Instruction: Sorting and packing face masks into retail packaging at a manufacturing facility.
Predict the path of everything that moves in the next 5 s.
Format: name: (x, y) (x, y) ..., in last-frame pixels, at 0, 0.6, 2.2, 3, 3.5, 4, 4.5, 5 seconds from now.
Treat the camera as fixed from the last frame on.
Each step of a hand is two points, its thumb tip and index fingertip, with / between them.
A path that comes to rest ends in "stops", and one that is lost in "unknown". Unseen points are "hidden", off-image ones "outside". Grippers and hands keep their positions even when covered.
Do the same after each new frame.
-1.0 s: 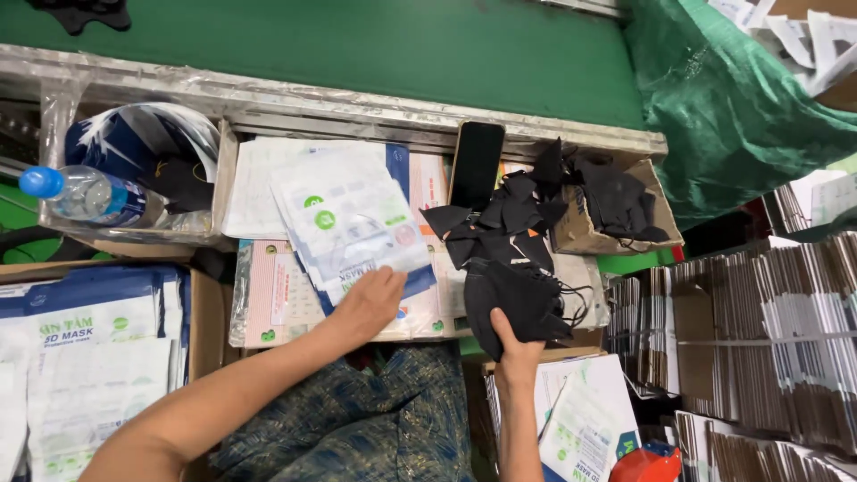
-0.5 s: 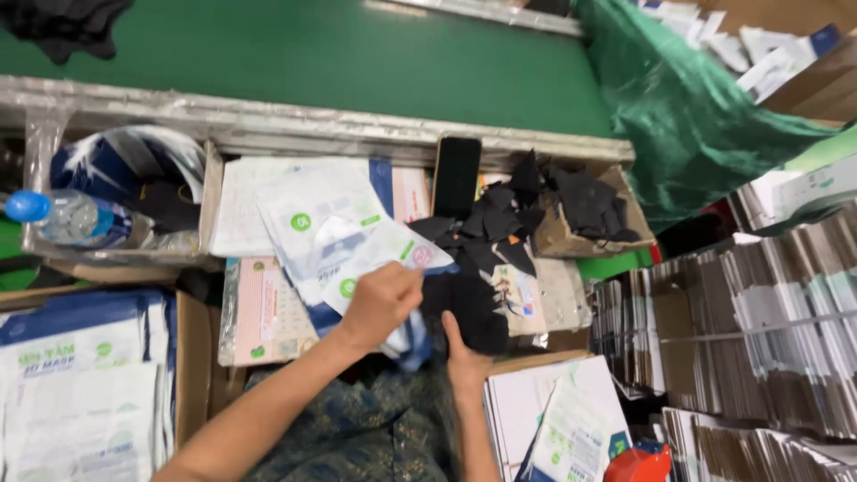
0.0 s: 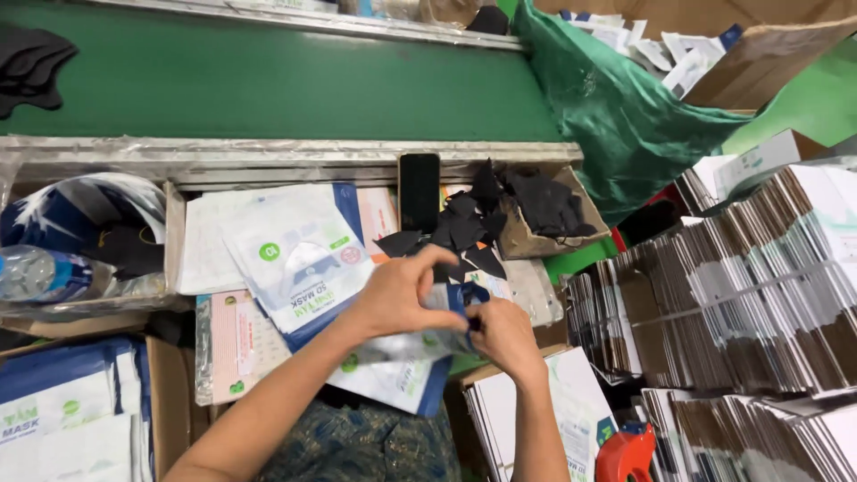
white and blue mask pouch: (399, 359) (404, 362) (322, 256) (318, 268) (318, 241) (323, 271) (258, 294) (162, 364)
bunch of white and blue mask pouches: (297, 265) (297, 265) (297, 265) (317, 281) (322, 245) (318, 269) (269, 299) (191, 358)
left hand: (459, 325)/(451, 267) (452, 309)/(450, 297) (296, 269)/(281, 230) (291, 282)/(292, 280) (321, 271)/(318, 263) (325, 302)/(321, 292) (248, 331)/(265, 317) (158, 401)/(155, 370)
right hand: (473, 332)/(474, 326) (462, 314)/(466, 311) unknown

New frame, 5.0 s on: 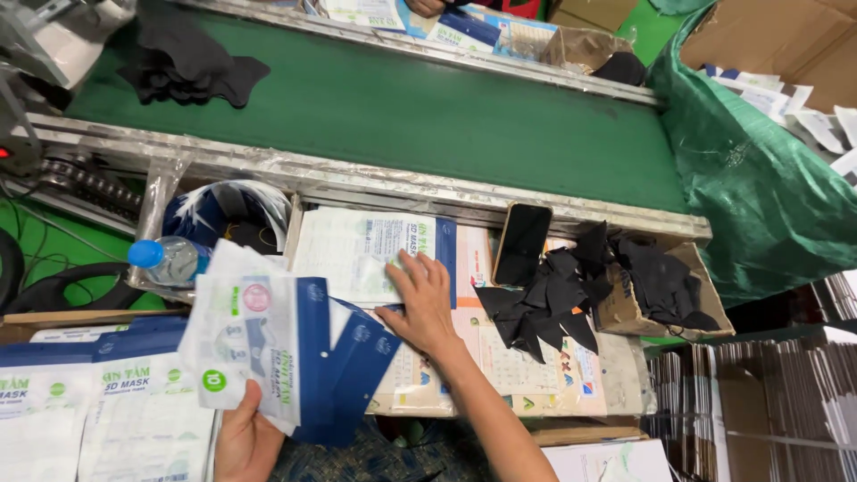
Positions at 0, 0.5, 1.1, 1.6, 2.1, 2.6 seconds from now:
white and blue mask pouch: (261, 348) (360, 273) (310, 344) (300, 335) (319, 294) (406, 263)
bunch of white and blue mask pouches: (288, 351) (375, 286) (327, 353) (322, 340) (343, 298) (408, 269)
pile of black fabric scraps: (546, 301) (546, 301) (558, 287) (549, 305) (420, 239) hidden
left hand: (253, 383)/(253, 351) (340, 308)/(341, 287) (293, 368)/(303, 339) (286, 361)/(291, 326) (314, 330)/(318, 297) (398, 294)/(396, 279)
right hand: (380, 311)/(394, 265) (467, 274)/(467, 256) (508, 321)/(556, 279) (549, 332)/(548, 316) (388, 270)/(389, 235) (534, 253)/(523, 244)

